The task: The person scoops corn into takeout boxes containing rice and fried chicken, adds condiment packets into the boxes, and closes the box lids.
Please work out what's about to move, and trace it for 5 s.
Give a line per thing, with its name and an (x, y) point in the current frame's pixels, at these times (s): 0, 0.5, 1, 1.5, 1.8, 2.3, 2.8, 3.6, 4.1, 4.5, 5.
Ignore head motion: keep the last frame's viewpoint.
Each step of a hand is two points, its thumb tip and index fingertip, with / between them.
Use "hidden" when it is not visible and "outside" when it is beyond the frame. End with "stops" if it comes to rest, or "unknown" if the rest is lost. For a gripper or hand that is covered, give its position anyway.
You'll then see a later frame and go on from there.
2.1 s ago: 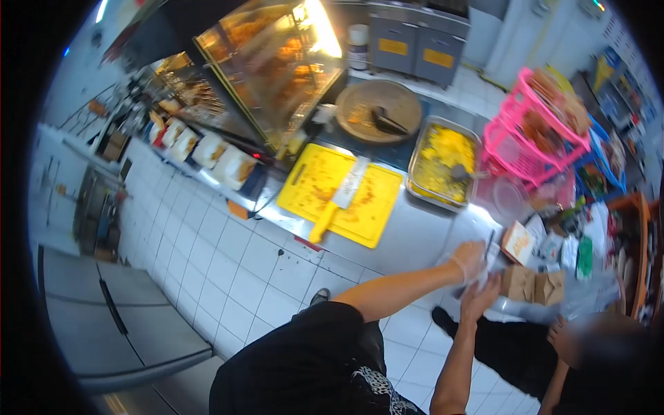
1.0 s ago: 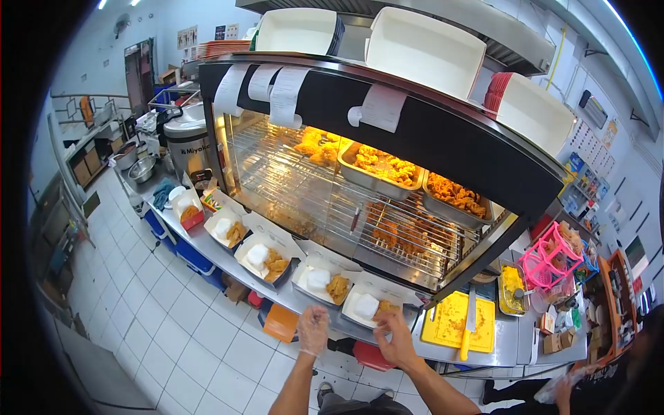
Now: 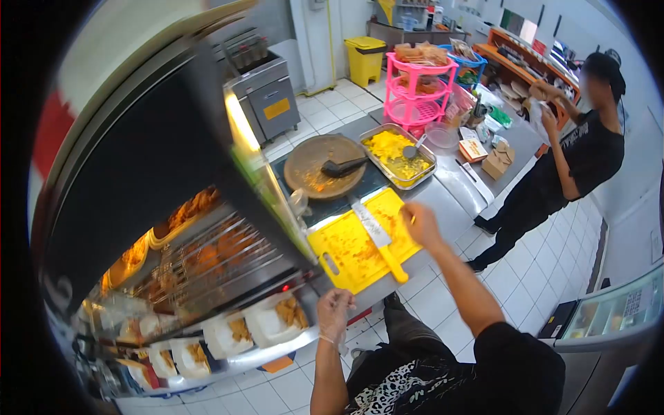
small metal scoop: (412, 151) (402, 159) (388, 158) (398, 168) (406, 168) (393, 163) (407, 161) (276, 322) (288, 313) (429, 156) (406, 141)
left hand: (348, 289)/(349, 291) (403, 182)/(395, 185) (400, 179)/(393, 181) (396, 179)/(388, 176) (398, 171)/(392, 169) (399, 178)/(391, 173) (399, 174)/(393, 170) (275, 348)/(260, 343) (274, 347)/(262, 342) (389, 249)/(383, 249) (400, 178)/(391, 178)
right hand: (404, 213)/(404, 212) (423, 145)/(416, 141) (408, 160)/(404, 158) (415, 169)/(412, 167) (416, 159)/(419, 164) (407, 162)/(408, 163) (418, 149)/(419, 154) (299, 330)/(286, 324) (303, 322)/(298, 316) (442, 165)/(439, 174) (410, 156)/(410, 155)

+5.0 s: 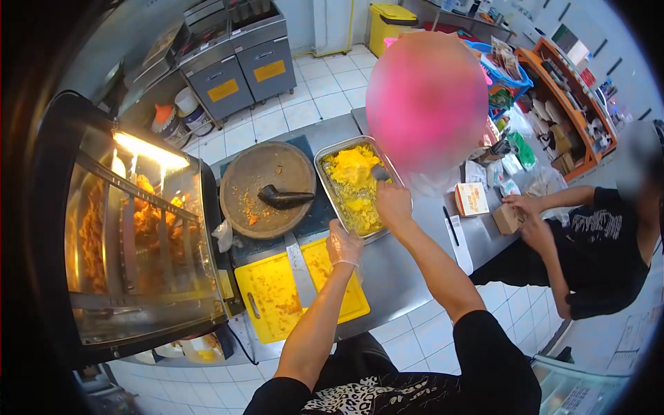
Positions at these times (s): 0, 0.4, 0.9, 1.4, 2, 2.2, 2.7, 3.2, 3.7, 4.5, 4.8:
small metal scoop: (381, 173) (369, 186) (366, 224) (371, 206) (308, 292) (218, 355) (166, 335) (246, 328) (371, 211) (356, 193) (356, 193)
takeout box with rice and fried chicken: (204, 350) (204, 350) (204, 350) (204, 350) (204, 350) (204, 350) (204, 350) (204, 350) (204, 350) (205, 343) (211, 364)
takeout box with rice and fried chicken: (170, 351) (170, 351) (170, 351) (170, 351) (170, 351) (170, 351) (170, 351) (173, 336) (175, 338) (176, 337) (182, 360)
left hand: (352, 230)/(342, 225) (352, 231)/(342, 225) (347, 228)/(341, 223) (349, 227)/(342, 221) (275, 384)/(279, 371) (198, 404)/(203, 397) (165, 369)/(163, 365) (158, 335)/(158, 335) (160, 336)/(159, 336) (160, 338)/(159, 334) (165, 362)/(160, 356)
right hand: (376, 203)/(376, 200) (375, 202)/(375, 200) (382, 234)/(377, 230) (387, 197)/(394, 203) (305, 315)/(308, 323) (209, 373)/(212, 378) (161, 358)/(156, 354) (226, 371)/(228, 377) (359, 231)/(373, 233) (216, 340)/(218, 332) (225, 362)/(227, 355)

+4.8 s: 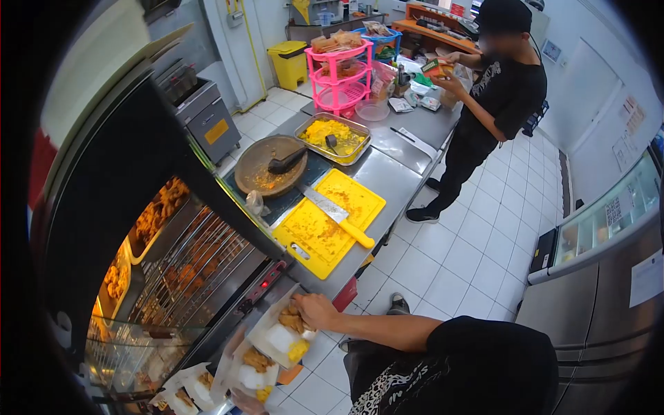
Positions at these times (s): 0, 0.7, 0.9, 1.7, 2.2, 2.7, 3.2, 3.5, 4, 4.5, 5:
takeout box with rice and fried chicken: (285, 331) (436, 235) (451, 223) (430, 181) (422, 175) (401, 161) (401, 160) (404, 152) (412, 140) (416, 132) (415, 133)
takeout box with rice and fried chicken: (254, 370) (378, 274) (405, 242) (385, 170) (380, 167) (374, 176) (376, 175) (383, 163) (393, 155) (396, 142) (396, 145)
left hand: (238, 388)/(230, 387) (346, 292)/(332, 288) (372, 248)/(365, 249) (358, 163)/(356, 165) (351, 167)/(350, 173) (347, 187)/(341, 194) (354, 189)/(345, 195) (363, 176)/(352, 183) (381, 167)/(365, 170) (380, 154)/(373, 156) (380, 158)/(374, 163)
right hand: (298, 306)/(296, 301) (450, 203)/(444, 205) (469, 193)/(461, 192) (450, 164)/(445, 167) (434, 153)/(431, 157) (410, 137)/(409, 138) (409, 137)/(410, 138) (413, 130)/(412, 131) (420, 119)/(419, 121) (421, 114)/(421, 115) (428, 114)/(428, 114)

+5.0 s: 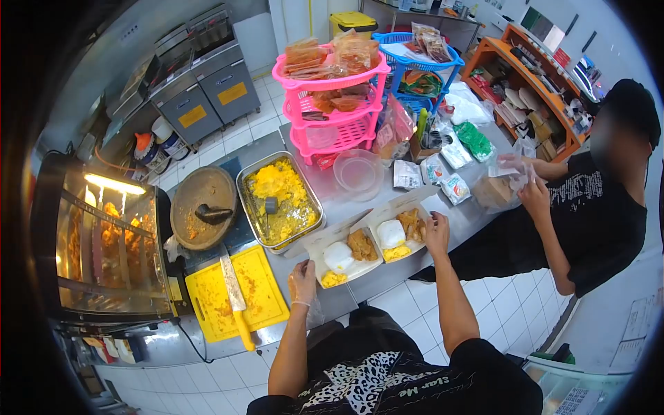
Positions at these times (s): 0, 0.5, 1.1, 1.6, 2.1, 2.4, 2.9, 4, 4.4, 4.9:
curled white order receipt: hidden hidden hidden hidden hidden hidden hidden (325, 407) (397, 233) (401, 209)
brown sauce packet: hidden hidden (415, 39) (422, 225) hidden hidden hidden hidden hidden hidden
left hand: (312, 264)/(307, 262) (273, 295)/(275, 290) (261, 315)/(260, 311) (254, 372)/(251, 366) outside outside outside (316, 399)/(316, 388) (387, 205)/(387, 195) (393, 198)/(392, 197)
right hand: (432, 218)/(435, 214) (412, 202)/(418, 192) (415, 51)/(418, 50) (429, 202)/(424, 199) (215, 412)/(210, 407) unknown

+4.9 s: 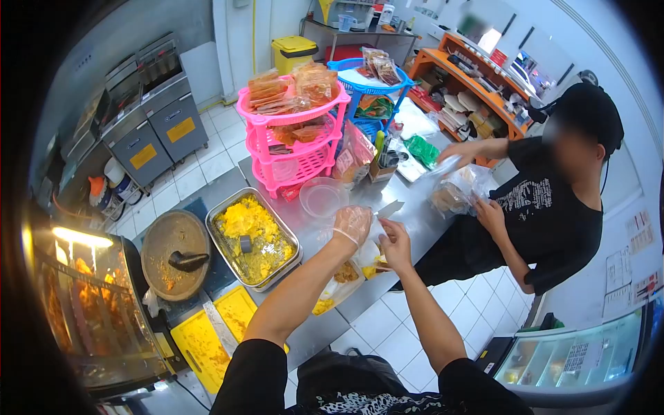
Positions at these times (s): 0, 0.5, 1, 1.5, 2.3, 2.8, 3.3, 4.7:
left hand: (366, 219)/(365, 219) (384, 237)/(365, 222) outside unknown
right hand: (383, 236)/(382, 222) (429, 344)/(436, 333) outside unknown

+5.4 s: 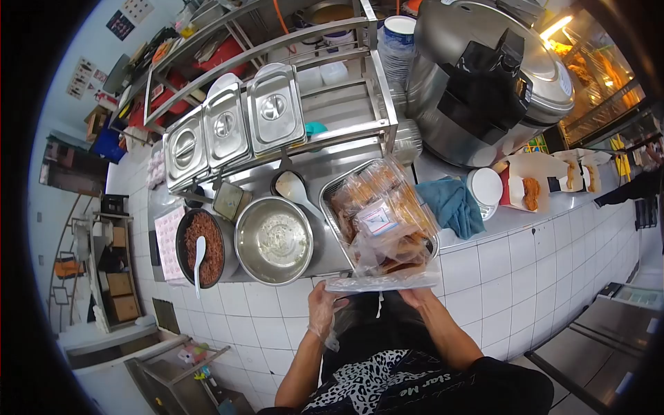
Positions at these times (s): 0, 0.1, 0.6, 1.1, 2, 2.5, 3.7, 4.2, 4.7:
small clear bag of brown sauce packets: (343, 211) (342, 211) (339, 212) (333, 196) (329, 188) (438, 288) (625, 286) (648, 232) (651, 178)
left hand: (335, 285)/(337, 279) (339, 284)/(345, 280) (336, 279)/(354, 274) (325, 280)/(337, 283) (333, 285)/(343, 285) (332, 305)/(355, 283) (635, 285)/(630, 276) (652, 228)/(649, 227) (652, 175)/(650, 174)
right hand: (408, 262)/(397, 253) (412, 264)/(400, 255) (425, 270)/(421, 267) (330, 191)/(350, 167) (334, 185)/(333, 175) (456, 292)/(459, 279) (633, 286)/(634, 286) (655, 233)/(654, 232) (658, 180)/(657, 179)

